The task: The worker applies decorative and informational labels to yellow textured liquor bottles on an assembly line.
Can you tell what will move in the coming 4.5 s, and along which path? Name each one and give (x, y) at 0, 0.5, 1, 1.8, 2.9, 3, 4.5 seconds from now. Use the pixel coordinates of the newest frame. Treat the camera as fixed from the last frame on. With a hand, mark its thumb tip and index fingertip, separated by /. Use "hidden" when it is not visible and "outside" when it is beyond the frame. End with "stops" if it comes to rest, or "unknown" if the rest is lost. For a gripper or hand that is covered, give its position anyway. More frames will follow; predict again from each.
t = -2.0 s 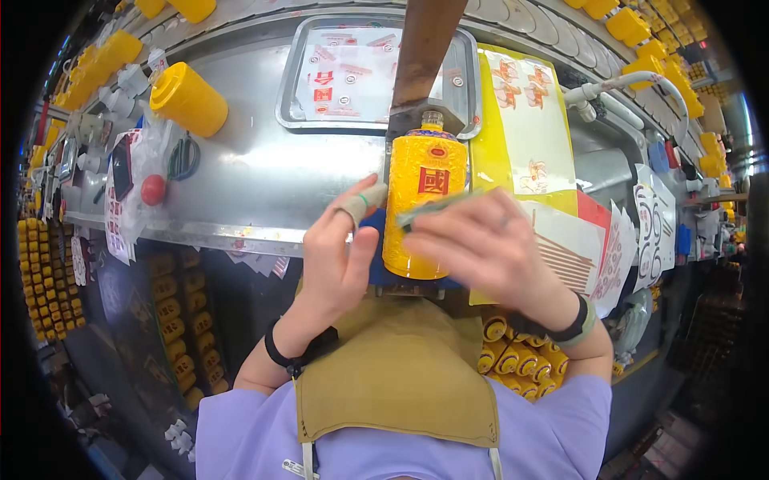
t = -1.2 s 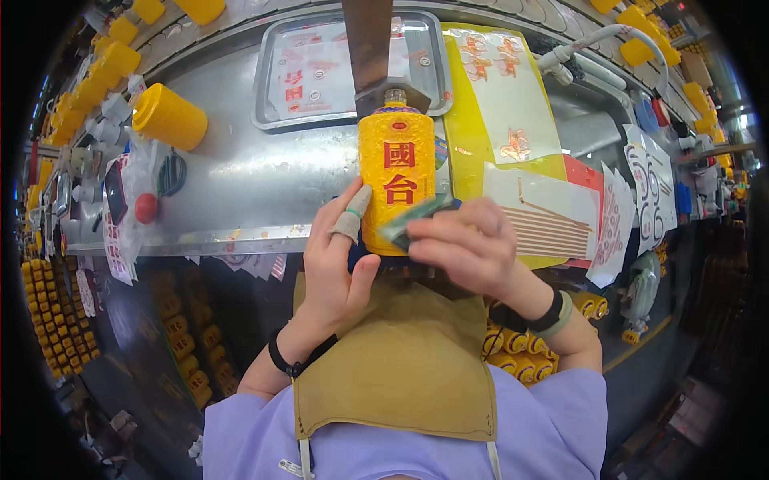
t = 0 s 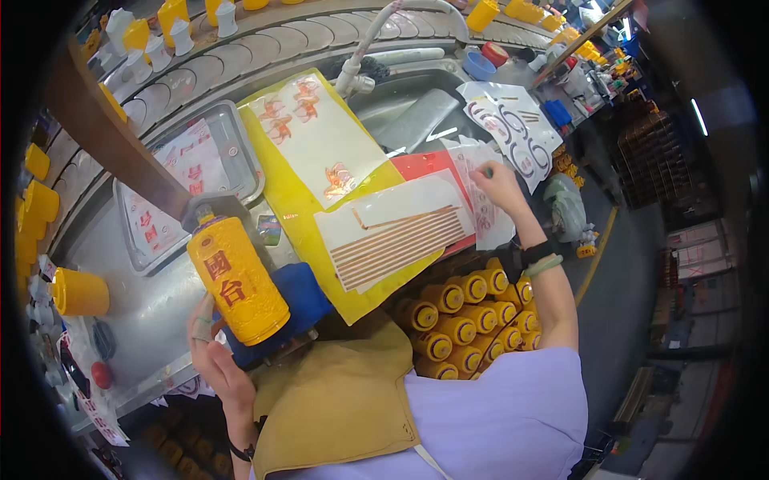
green and black scraper: (487, 173) (396, 143) (480, 155) hidden hidden hidden hidden
left hand: (209, 338)/(210, 297) (195, 332)/(204, 301) (182, 328)/(198, 300) (185, 331)/(203, 298) (186, 331)/(200, 303) (188, 331)/(201, 304) (209, 334)/(185, 311)
right hand: (470, 174)/(478, 175) (388, 125)/(385, 122) (470, 149)/(445, 145) (475, 189)/(466, 167) (459, 139)/(459, 137) (458, 137)/(459, 135) (230, 357)/(178, 355)

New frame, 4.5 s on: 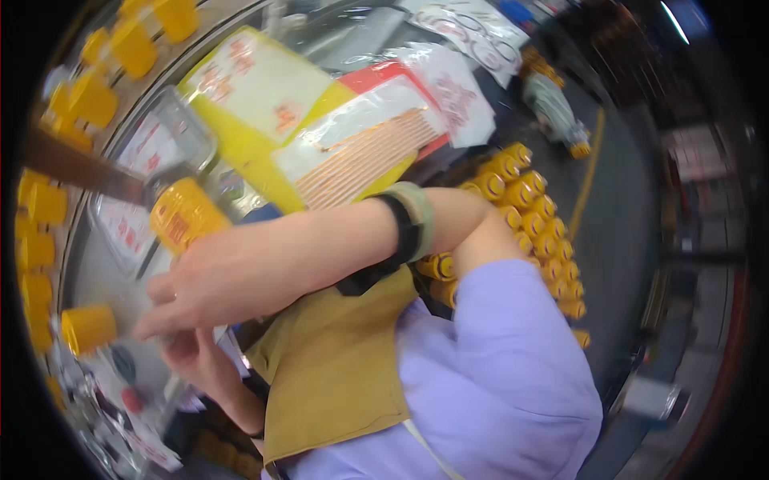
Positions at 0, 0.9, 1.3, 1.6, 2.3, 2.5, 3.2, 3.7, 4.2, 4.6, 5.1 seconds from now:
yellow textured liquor bottle with red characters: (190, 218) (183, 256) (189, 248) stops
green and black scraper: hidden (254, 254) (266, 210) (283, 223) (277, 217) stops
left hand: (197, 306)/(170, 290) (233, 297)/(178, 270) (235, 274)/(183, 245) (233, 273)/(184, 243) (255, 274)/(191, 249) stops
right hand: (204, 316)/(156, 330) (243, 270)/(199, 253) (238, 228)/(222, 208) (245, 249)/(255, 221) (241, 238)/(256, 224) (241, 244)/(256, 226) (241, 246)/(256, 225) (240, 251)/(254, 226) (240, 248)/(254, 226) (240, 251)/(253, 225) (257, 197)/(249, 182)

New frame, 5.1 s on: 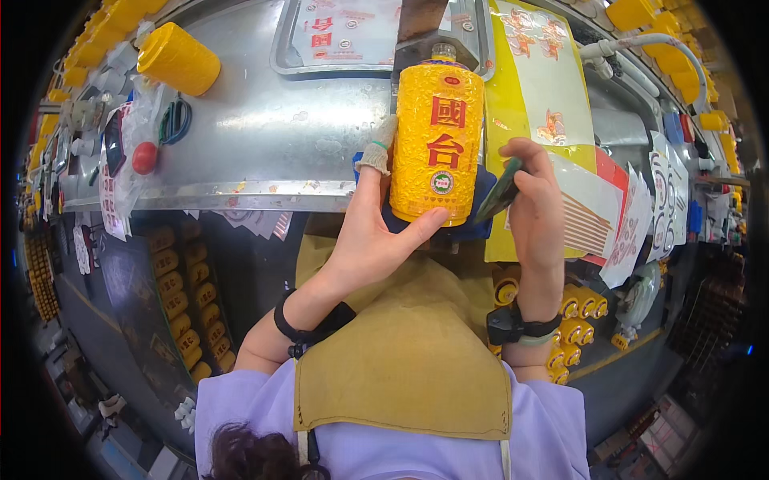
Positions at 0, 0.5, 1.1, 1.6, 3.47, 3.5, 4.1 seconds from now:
green and black scraper: (499, 191) (489, 143) (441, 273) (471, 231) (508, 185) (504, 185) (448, 233)
small round emblem decal: (442, 182) (441, 181) (435, 182) (428, 182) (428, 178) (427, 178) (462, 181)
left hand: (445, 212)/(400, 124) (444, 210)/(396, 123) (425, 246)/(390, 149) (400, 217)/(401, 189) (416, 215)/(421, 176) (415, 212)/(405, 161) (426, 211)/(401, 141)
right hand: (509, 168)/(507, 145) (487, 147)/(487, 109) (459, 279)/(447, 273) (482, 214)/(490, 203) (504, 195)/(513, 166) (502, 197)/(506, 172) (475, 255)/(457, 242)

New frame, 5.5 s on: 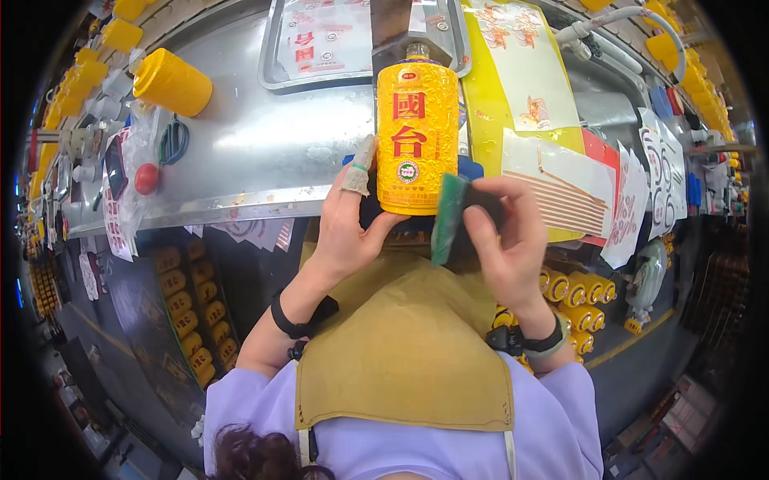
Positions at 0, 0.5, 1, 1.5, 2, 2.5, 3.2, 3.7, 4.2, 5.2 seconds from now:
green and black scraper: (463, 220) (486, 208) (481, 185) (536, 124) (572, 174) (582, 175) (491, 230) (501, 223) (494, 217) (493, 219)
small round emblem decal: (407, 172) (406, 171) (405, 173) (438, 172) (449, 172) hidden hidden hidden hidden hidden
thin gold decal strip: (568, 184) (568, 184) (568, 184) (554, 176) (547, 172) (557, 161) (429, 215) (439, 208) (429, 210) (430, 211)
left hand: (401, 212)/(370, 146) (423, 199)/(376, 124) (406, 198)/(371, 130) (402, 209)/(411, 188) (406, 208)/(381, 154) (412, 203)/(379, 144) (403, 227)/(377, 148) (415, 211)/(375, 140) (411, 213)/(374, 139) (396, 219)/(410, 210)
right hand: (469, 212)/(480, 186) (498, 201)/(499, 180) (486, 191)/(494, 163) (549, 129)/(558, 100) (553, 169)/(560, 166) (559, 168)/(562, 166) (451, 226)/(452, 217) (458, 212)/(467, 204) (449, 210)/(464, 208) (450, 209)/(462, 208)

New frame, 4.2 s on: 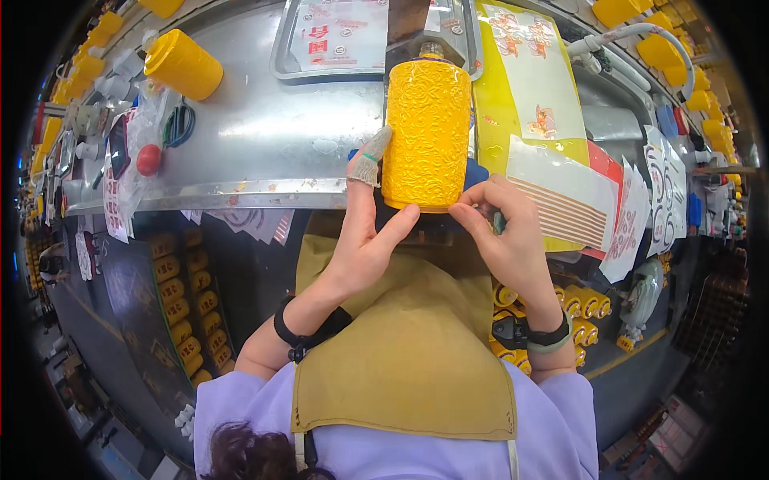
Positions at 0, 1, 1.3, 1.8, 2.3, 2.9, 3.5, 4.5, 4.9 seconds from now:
green and black scraper: (497, 221) (496, 223) (497, 224) (511, 219) stops
small round emblem decal: hidden hidden hidden hidden (461, 172) (444, 172) (446, 171) (408, 169) hidden
left hand: (415, 211)/(383, 136) (399, 217)/(414, 208) (407, 213)/(425, 208) (399, 210)/(415, 205) (401, 208)/(402, 204) (400, 211)/(405, 203) (408, 210)/(421, 202) (409, 208)/(419, 204) (397, 215)/(409, 209)
right hand: (453, 211)/(468, 211) (453, 211)/(465, 210) (455, 210)/(466, 211) (469, 212)/(478, 211) (474, 216)/(483, 215) (467, 212)/(473, 212) stops

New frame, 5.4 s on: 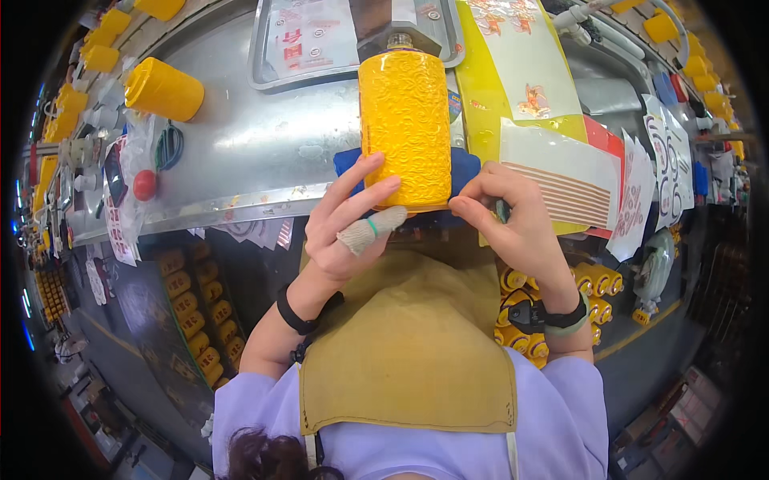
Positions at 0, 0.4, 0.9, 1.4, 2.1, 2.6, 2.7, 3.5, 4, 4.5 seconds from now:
green and black scraper: (501, 210) (504, 208) (502, 209) (503, 209) (490, 210) (490, 210) (497, 210) (498, 217) (505, 219) (491, 177)
left hand: (397, 206)/(400, 205) (398, 210)/(409, 204) (392, 206)/(396, 200) (395, 205)/(407, 203) (388, 208)/(406, 203) (405, 215)/(421, 204) (398, 206)/(405, 203) (409, 215)/(406, 208) (415, 214)/(414, 204) (436, 218)/(445, 206)
right hand: (456, 206)/(465, 205) (458, 205)/(466, 204) (457, 204)/(466, 202) (457, 206)/(466, 203) (444, 205)/(456, 200) (449, 205)/(460, 202) (455, 204)/(466, 202) (452, 204)/(465, 206) (459, 206)/(472, 208) (462, 151)/(437, 122)

